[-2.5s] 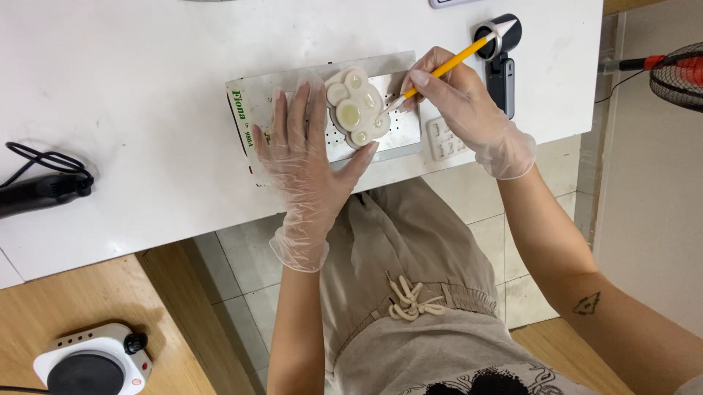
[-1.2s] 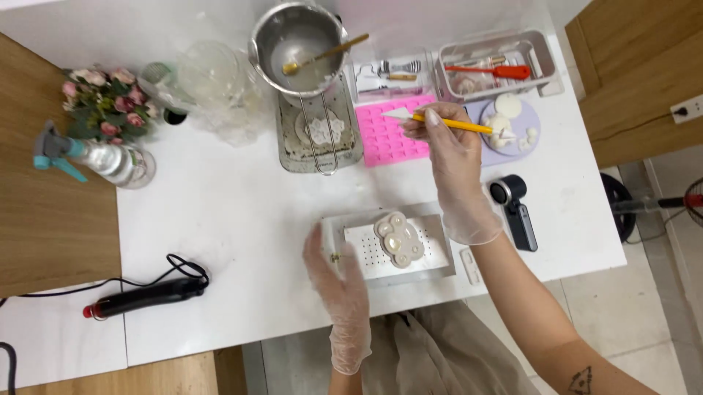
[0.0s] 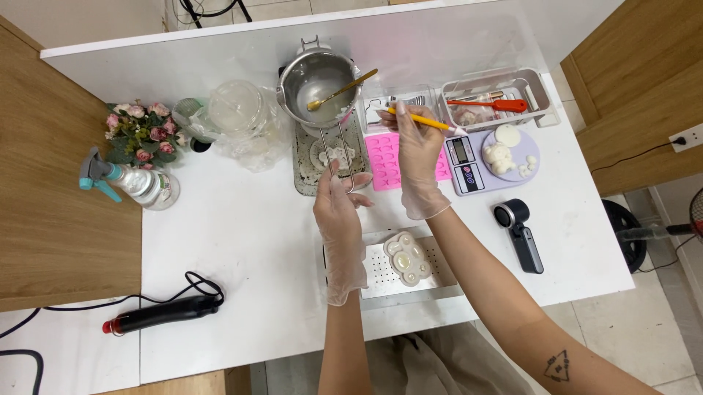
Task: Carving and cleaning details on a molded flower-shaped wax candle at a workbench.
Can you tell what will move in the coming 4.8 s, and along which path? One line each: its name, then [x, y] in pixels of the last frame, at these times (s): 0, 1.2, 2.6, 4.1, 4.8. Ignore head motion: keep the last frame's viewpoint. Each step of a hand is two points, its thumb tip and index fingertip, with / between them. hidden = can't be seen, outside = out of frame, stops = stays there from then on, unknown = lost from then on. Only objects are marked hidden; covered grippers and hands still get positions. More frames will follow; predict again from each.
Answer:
yellow sculpting tool with white tips: [418, 118] [483, 192] [457, 236] [457, 234] [466, 228]
left hand: [333, 180]/[336, 159] [348, 237]/[324, 214] [421, 291]/[375, 255] stops
right hand: [399, 102]/[396, 109] [464, 189]/[456, 194] [440, 237]/[439, 246] [440, 237]/[440, 245] [451, 229]/[448, 238]

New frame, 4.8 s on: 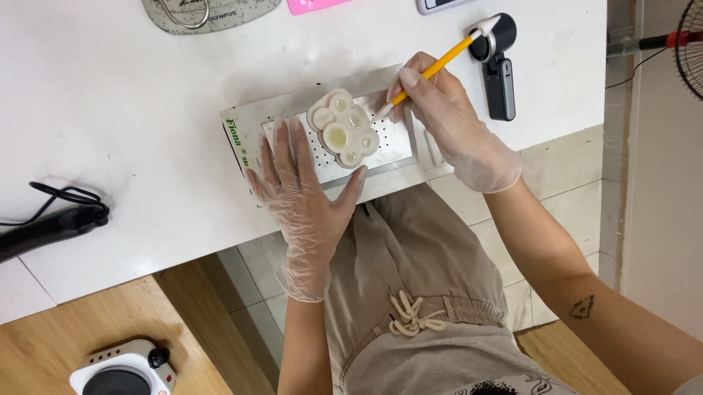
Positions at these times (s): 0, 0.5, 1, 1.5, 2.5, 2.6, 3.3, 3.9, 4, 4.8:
yellow sculpting tool with white tips: [432, 70] [447, 115] [465, 97] outside outside outside [469, 13] [443, 96] [448, 90] [433, 92]
left hand: [368, 167]/[298, 127] [367, 166]/[300, 128] [367, 170]/[306, 123] [179, 24]/[118, 9] outside outside [182, 42]/[190, 13] [378, 166]/[296, 114] [377, 164]/[302, 112] [371, 156]/[307, 112]
right hand: [408, 74]/[403, 89] [420, 109]/[414, 119] [441, 85]/[431, 96] outside outside outside outside/[420, 1] [416, 95]/[415, 100] [422, 89]/[422, 94] [409, 93]/[412, 101]

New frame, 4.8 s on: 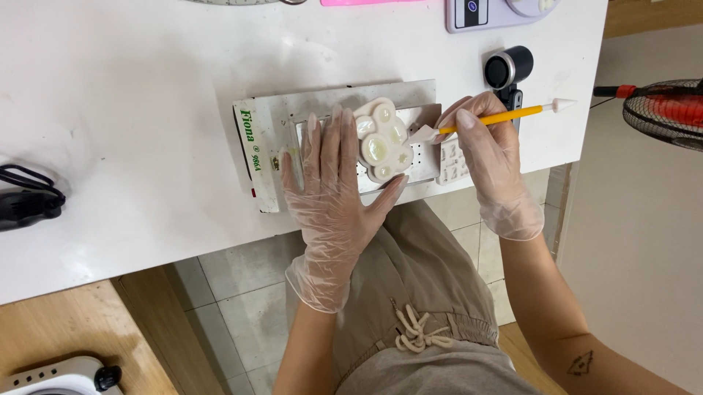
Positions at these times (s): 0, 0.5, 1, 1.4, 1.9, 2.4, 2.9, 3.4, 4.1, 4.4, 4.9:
yellow sculpting tool with white tips: [490, 120] [499, 100] [498, 121] [490, 151] [472, 128] [468, 122] [464, 122] [462, 123] [478, 159] [472, 160] [462, 170]
right hand: [464, 115]/[464, 124] [476, 91]/[476, 97] [474, 113]/[470, 121] [463, 143]/[458, 150] [444, 128]/[438, 136] [439, 126]/[433, 134] [435, 127]/[432, 133] [433, 127]/[431, 133] [444, 152]/[453, 159] [441, 152]/[448, 158] [429, 163]/[433, 170]

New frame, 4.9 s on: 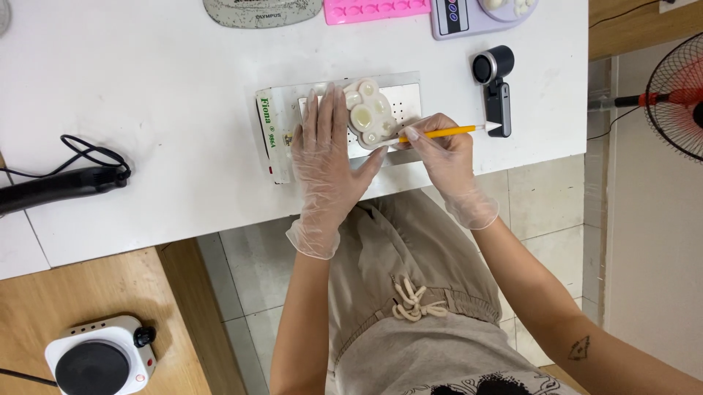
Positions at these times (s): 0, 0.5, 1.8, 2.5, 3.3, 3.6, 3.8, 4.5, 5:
yellow sculpting tool with white tips: [436, 134] [437, 133] [431, 119] [432, 124] [433, 130] [451, 113] [462, 74] outside outside
left hand: [386, 148]/[344, 91] [385, 148]/[342, 90] [386, 146]/[338, 92] [384, 147]/[339, 92] [384, 157]/[339, 92] [386, 157]/[343, 91] [400, 163]/[339, 89] outside outside
right hand: [408, 129]/[412, 136] [407, 128]/[412, 132] [402, 119]/[403, 121] [402, 124]/[403, 126] [406, 130]/[408, 134] [429, 101]/[426, 122] [444, 53]/[431, 77] outside outside

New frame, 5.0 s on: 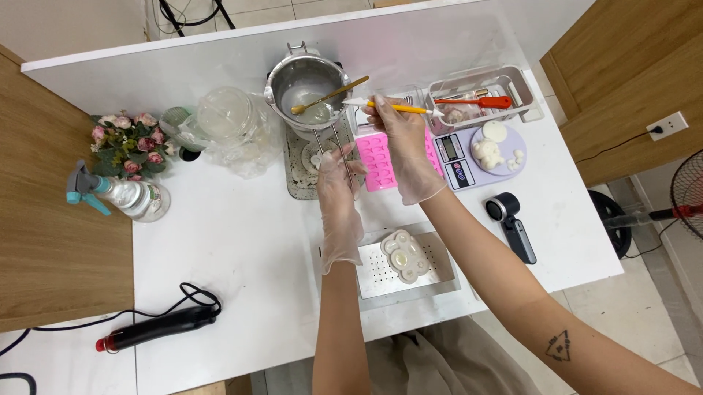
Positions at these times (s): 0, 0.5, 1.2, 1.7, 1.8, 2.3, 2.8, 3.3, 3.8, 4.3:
yellow sculpting tool with white tips: [397, 108] [407, 104] [387, 101] [398, 103] [400, 104] [410, 96] [438, 132] [479, 263] [460, 267] [457, 268]
left hand: [324, 155]/[349, 144] [326, 157]/[351, 145] [322, 159]/[350, 150] [318, 158]/[349, 149] [319, 157]/[348, 150] [322, 157]/[349, 148] [322, 180]/[337, 173] [415, 300]/[371, 266] [423, 284]/[377, 247] [422, 282]/[377, 247]
right hand: [376, 97]/[374, 101] [389, 92]/[387, 92] [361, 99]/[362, 90] [372, 102]/[373, 94] [374, 102]/[375, 95] [389, 83]/[388, 91] [426, 114]/[418, 129] [459, 255]/[461, 263] [439, 263]/[443, 268] [436, 265]/[441, 269]

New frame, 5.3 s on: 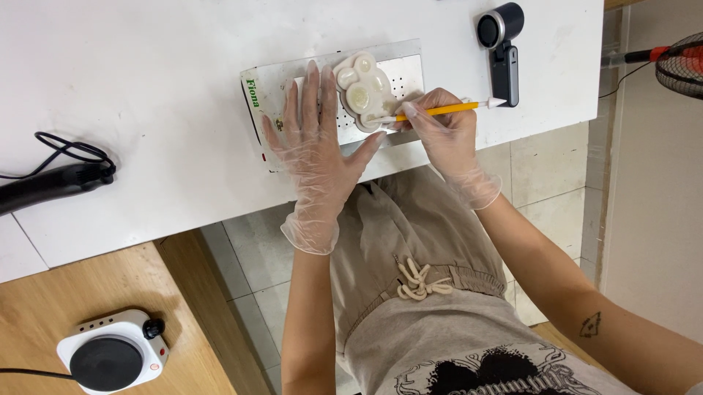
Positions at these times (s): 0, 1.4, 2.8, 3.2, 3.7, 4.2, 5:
yellow sculpting tool with white tips: [436, 111] [437, 112] outside outside outside outside [446, 137]
left hand: [385, 131]/[328, 76] [385, 131]/[329, 76] outside outside outside outside [381, 129]/[339, 58]
right hand: [406, 109]/[413, 117] [408, 111]/[414, 118] outside outside outside outside [414, 113]/[419, 131]

